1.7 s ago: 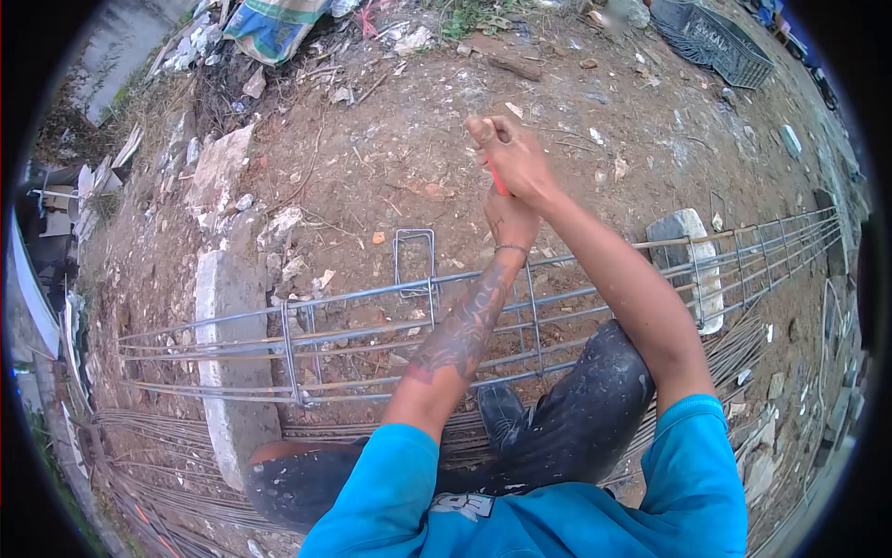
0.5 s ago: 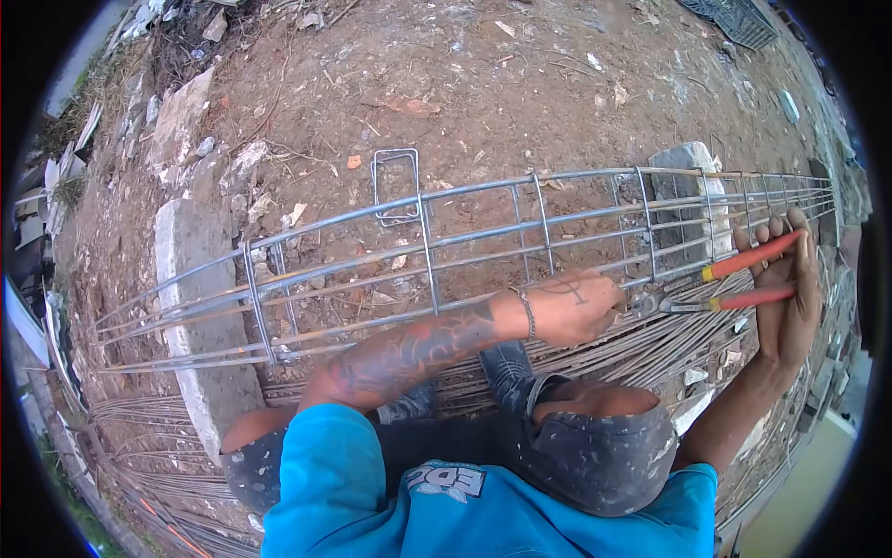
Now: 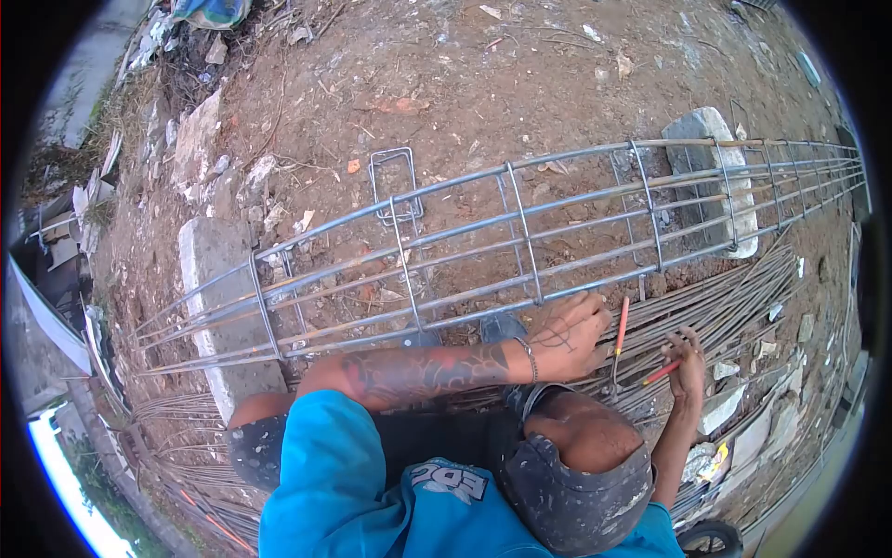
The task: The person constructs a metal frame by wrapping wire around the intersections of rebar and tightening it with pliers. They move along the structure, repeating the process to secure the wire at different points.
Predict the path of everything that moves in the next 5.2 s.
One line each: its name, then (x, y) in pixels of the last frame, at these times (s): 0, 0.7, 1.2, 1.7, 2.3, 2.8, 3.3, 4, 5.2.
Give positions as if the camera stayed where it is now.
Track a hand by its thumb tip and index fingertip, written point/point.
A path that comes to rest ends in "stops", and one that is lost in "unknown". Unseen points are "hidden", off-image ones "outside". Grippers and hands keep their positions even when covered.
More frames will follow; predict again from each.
orange-handled pliers: (627, 367) (630, 344) (630, 344) (630, 344) (630, 344) (630, 344) (630, 344) hidden hidden
left hand: (608, 350)/(601, 328) (525, 197)/(517, 209) (536, 197)/(526, 208) (353, 225)/(339, 177) (417, 338)/(401, 260) (412, 336)/(382, 263) (405, 331)/(374, 266) (384, 345)/(357, 286) (234, 485)/(223, 448)
right hand: (682, 342)/(681, 328) (560, 303)/(551, 300) (656, 275)/(664, 281) (559, 326)/(575, 315) (487, 345)/(545, 249) (414, 339)/(457, 265) unknown

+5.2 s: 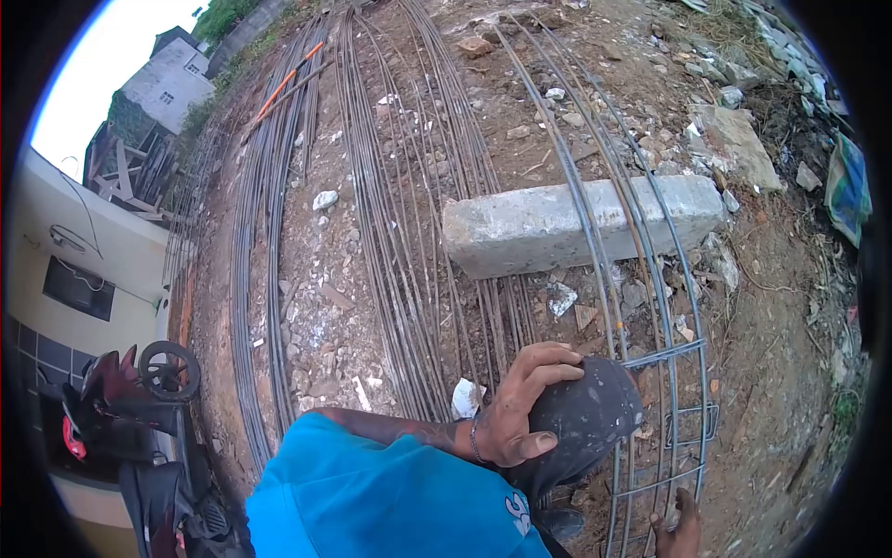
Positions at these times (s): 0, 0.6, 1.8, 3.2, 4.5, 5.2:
left hand: (555, 441)/(574, 368) (604, 425)/(599, 377) (640, 426)/(631, 378) (167, 363)/(170, 366) (217, 177)/(217, 194) outside
right hand: (657, 516)/(684, 489) (654, 528)/(677, 500) (638, 520)/(646, 507) unknown

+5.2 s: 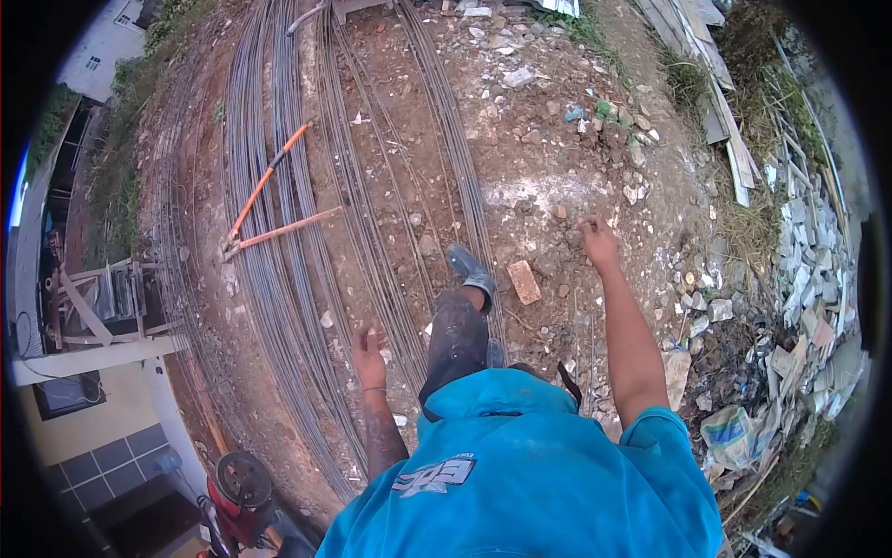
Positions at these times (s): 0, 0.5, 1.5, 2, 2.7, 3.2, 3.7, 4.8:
thin tie wire: hidden hidden hidden (507, 150) (500, 83) (434, 84) (429, 256) (314, 525)
left hand: (370, 330)/(371, 325) (391, 244)/(392, 250) (557, 181)/(542, 209) (542, 175)/(541, 207) (486, 93)/(483, 94) (431, 98)/(407, 109) (408, 269)/(386, 282) (324, 531)/(324, 512)
right hand: (582, 223)/(583, 221) (595, 230)/(593, 229) (489, 158)/(490, 149) (506, 148)/(504, 153) (506, 69)/(507, 82) (446, 65)/(442, 81) (407, 142)/(397, 141) (305, 529)/(307, 530)

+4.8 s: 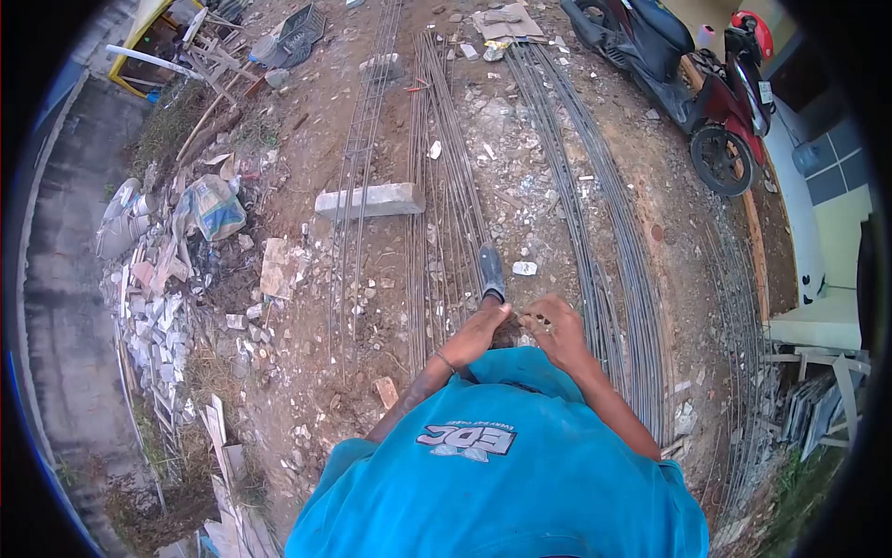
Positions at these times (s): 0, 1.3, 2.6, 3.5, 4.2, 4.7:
thin tie wire: (519, 317) (453, 6) outside (379, 1) (372, 44) (381, 98)
left hand: (504, 308)/(513, 319) outside/(448, 1) outside outside (381, 47)/(391, 48) (387, 96)/(393, 98)
right hand: (525, 321)/(527, 313) (459, 5)/(459, 11) outside (367, 3)/(366, 5) (360, 39)/(360, 41) (371, 93)/(369, 95)

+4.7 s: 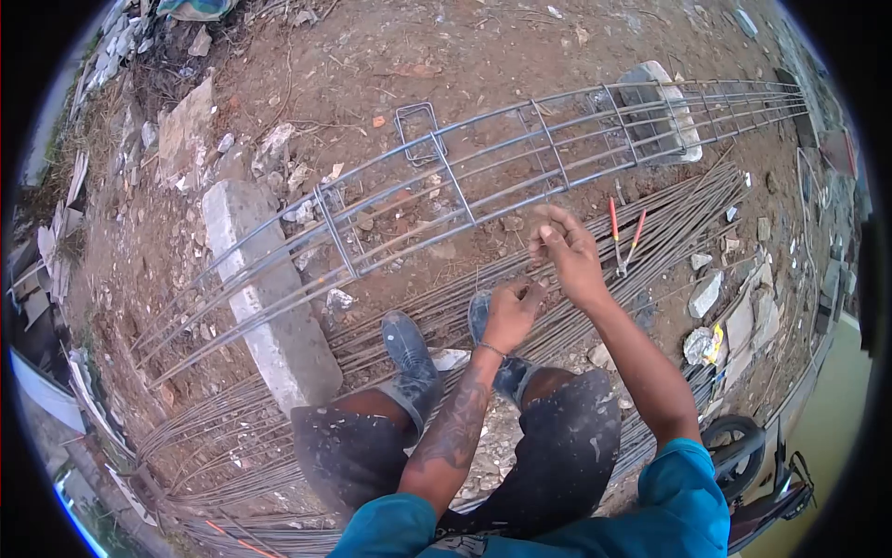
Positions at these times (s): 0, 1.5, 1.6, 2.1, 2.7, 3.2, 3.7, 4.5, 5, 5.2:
thin tie wire: (531, 265) (597, 266) (600, 268) (603, 264) (561, 271) (488, 233) (478, 225) (485, 234) (485, 235) (480, 239)
long rusty rebar rod: (509, 193) (509, 193) (509, 193) (509, 193) (509, 193) (509, 193) (508, 186) (505, 184) (501, 171) (498, 175)
left hand: (544, 281)/(537, 304) (552, 310)/(563, 302) (557, 312)/(572, 305) (571, 284)/(563, 277) (551, 316)/(545, 291) (466, 231)/(462, 212) (476, 217)/(474, 210) (438, 219)/(435, 214) (432, 210)/(426, 200) (443, 214)/(441, 194)
right hand: (547, 221)/(536, 210) (633, 237)/(627, 226) (633, 240)/(625, 230) (649, 239)/(641, 229) (563, 251)/(561, 250) (496, 221)/(493, 222) (482, 225)/(475, 221) (486, 222)/(480, 215) (485, 222)/(481, 215) (481, 227)/(476, 223)

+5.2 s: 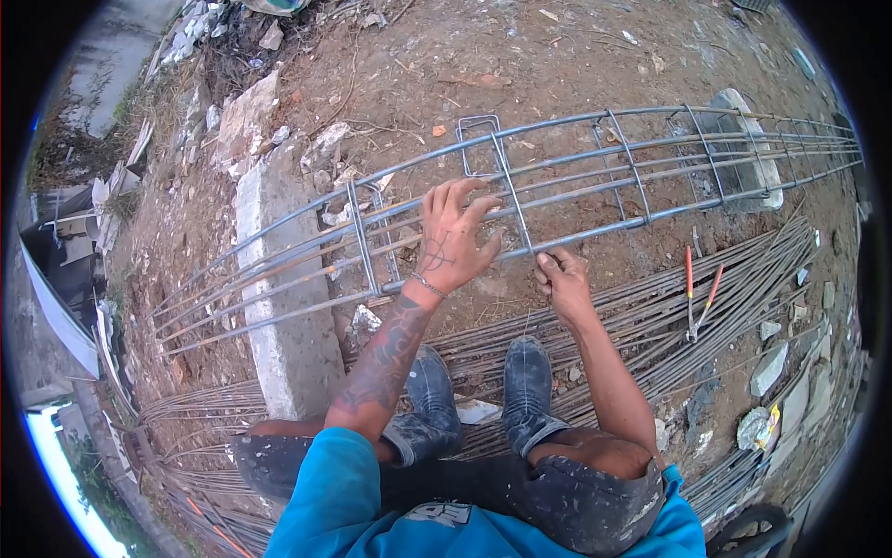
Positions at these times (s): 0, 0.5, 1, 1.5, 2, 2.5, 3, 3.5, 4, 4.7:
thin tie wire: (537, 272) (532, 260) (535, 268) (536, 266) (533, 263) (532, 258) (533, 258) stops
left hand: (493, 230)/(492, 202) (526, 241)/(525, 231) (517, 287)/(530, 268) (528, 263)/(514, 245) (524, 267)/(516, 260) (519, 268)/(515, 259) (520, 263)/(502, 249) (520, 261)/(514, 263) (529, 239)/(528, 249) (527, 257)/(533, 237)

